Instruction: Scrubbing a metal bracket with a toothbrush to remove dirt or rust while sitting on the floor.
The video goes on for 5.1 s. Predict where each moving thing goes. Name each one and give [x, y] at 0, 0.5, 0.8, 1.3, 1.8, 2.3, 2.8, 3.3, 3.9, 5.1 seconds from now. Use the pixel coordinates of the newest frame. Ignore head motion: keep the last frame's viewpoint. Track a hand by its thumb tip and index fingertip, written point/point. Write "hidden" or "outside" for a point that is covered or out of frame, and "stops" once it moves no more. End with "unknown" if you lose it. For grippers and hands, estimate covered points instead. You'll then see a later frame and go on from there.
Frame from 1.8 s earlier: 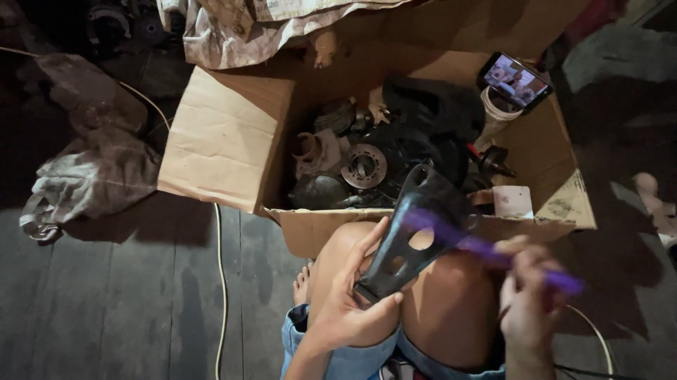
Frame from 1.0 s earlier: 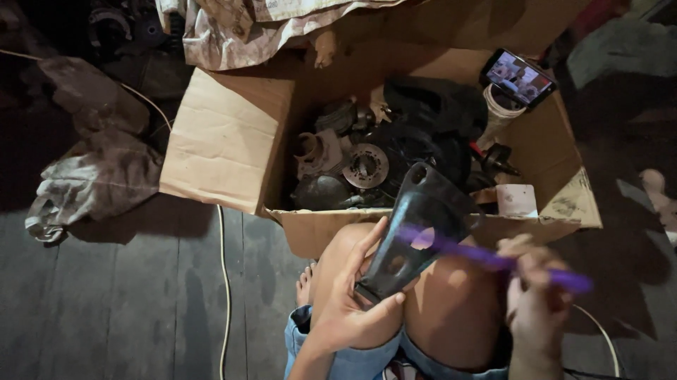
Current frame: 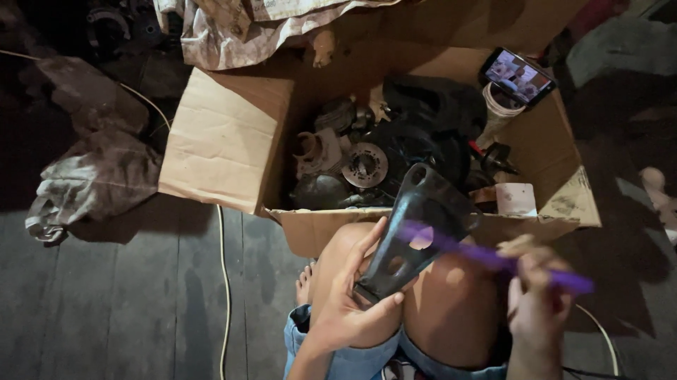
purple toothbrush: [495, 259] [488, 264] [497, 254] [484, 268] [504, 253] [484, 269] [511, 245] [459, 273] [491, 259] [513, 261]
right hand: [524, 266]/[508, 267] [523, 268]/[515, 273] [524, 263]/[510, 264] [517, 271]/[501, 270] [532, 263]/[523, 265] [516, 272]/[500, 270] [542, 256]/[528, 255] [498, 269]/[483, 271] [522, 263]/[515, 273] [537, 270]/[518, 266]

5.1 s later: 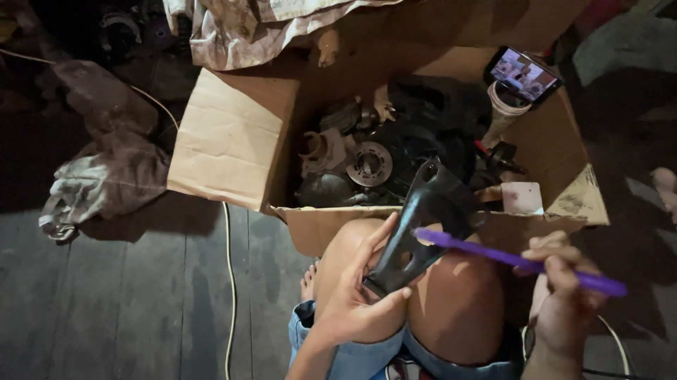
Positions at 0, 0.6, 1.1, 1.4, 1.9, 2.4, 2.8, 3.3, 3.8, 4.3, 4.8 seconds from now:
dark triangular metal bracket: [422, 226] [421, 225] [418, 224] [414, 222] [420, 226] [419, 227] [419, 227] [418, 224] [427, 222] [415, 192] [403, 191]
purple toothbrush: [519, 261] [516, 267] [495, 280] [514, 268] [515, 257] [544, 248] [515, 266] [544, 248] [516, 278] [596, 281] [561, 257]
left hand: [406, 295]/[394, 219] [408, 292]/[393, 217] [406, 293]/[390, 216] [403, 293]/[385, 217] [405, 293]/[390, 219] [405, 293]/[388, 218] [405, 295]/[389, 219] [405, 291]/[388, 217] [417, 295]/[397, 211] [393, 265]/[397, 188] [382, 273]/[368, 201]
right hand: [544, 270]/[525, 266] [539, 273]/[520, 268] [528, 273]/[508, 272] [546, 267]/[533, 267] [547, 263]/[535, 254] [569, 258]/[559, 252] [550, 264]/[538, 262] [571, 258]/[567, 251] [556, 273]/[538, 272] outside/[647, 302] [646, 328]/[607, 280]

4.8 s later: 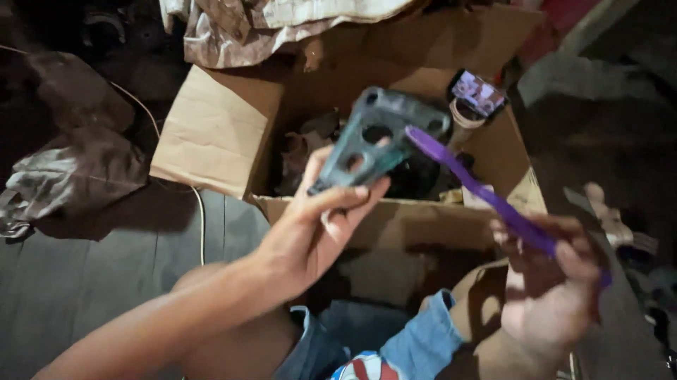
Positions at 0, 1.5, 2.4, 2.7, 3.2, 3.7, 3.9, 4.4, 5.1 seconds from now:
dark triangular metal bracket: [377, 139] [367, 156] stops
purple toothbrush: [504, 208] [473, 238] [444, 300] [438, 313] [449, 257] [439, 325] [467, 251] [437, 283] [451, 266]
left hand: [356, 206]/[347, 153] [368, 232]/[350, 176] [351, 217]/[370, 170] [350, 213]/[374, 165] [321, 232]/[362, 170] [330, 226]/[365, 172] [333, 220]/[365, 163] [335, 225]/[362, 180] [328, 227]/[361, 166]
right hand: [566, 257]/[538, 224] [505, 263]/[509, 254] unknown

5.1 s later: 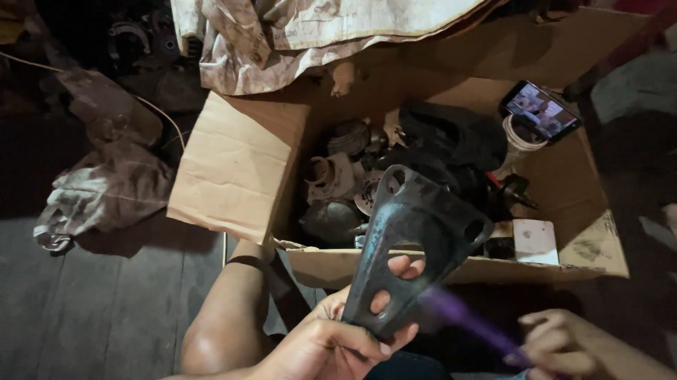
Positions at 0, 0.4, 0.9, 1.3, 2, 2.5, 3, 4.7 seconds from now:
dark triangular metal bracket: [409, 253] [401, 254] [397, 254] [402, 257] [400, 256] [402, 254] [412, 268] [414, 267]
purple toothbrush: [504, 342] [510, 321] [473, 362] [505, 328] [498, 326] [475, 348] [504, 338] [497, 345]
left hand: [366, 361]/[405, 263] [358, 361]/[399, 268] [360, 362]/[397, 271] [362, 363]/[400, 275] [367, 359]/[397, 270] [366, 363]/[401, 271] [365, 372]/[408, 284] [366, 362]/[392, 289]
right hand: [536, 358]/[529, 346] [537, 361]/[541, 355] [540, 355]/[539, 358] [526, 366]/[535, 361] [530, 364]/[527, 360] [523, 372]/[512, 364] [530, 371]/[542, 365] [541, 368]/[528, 366]

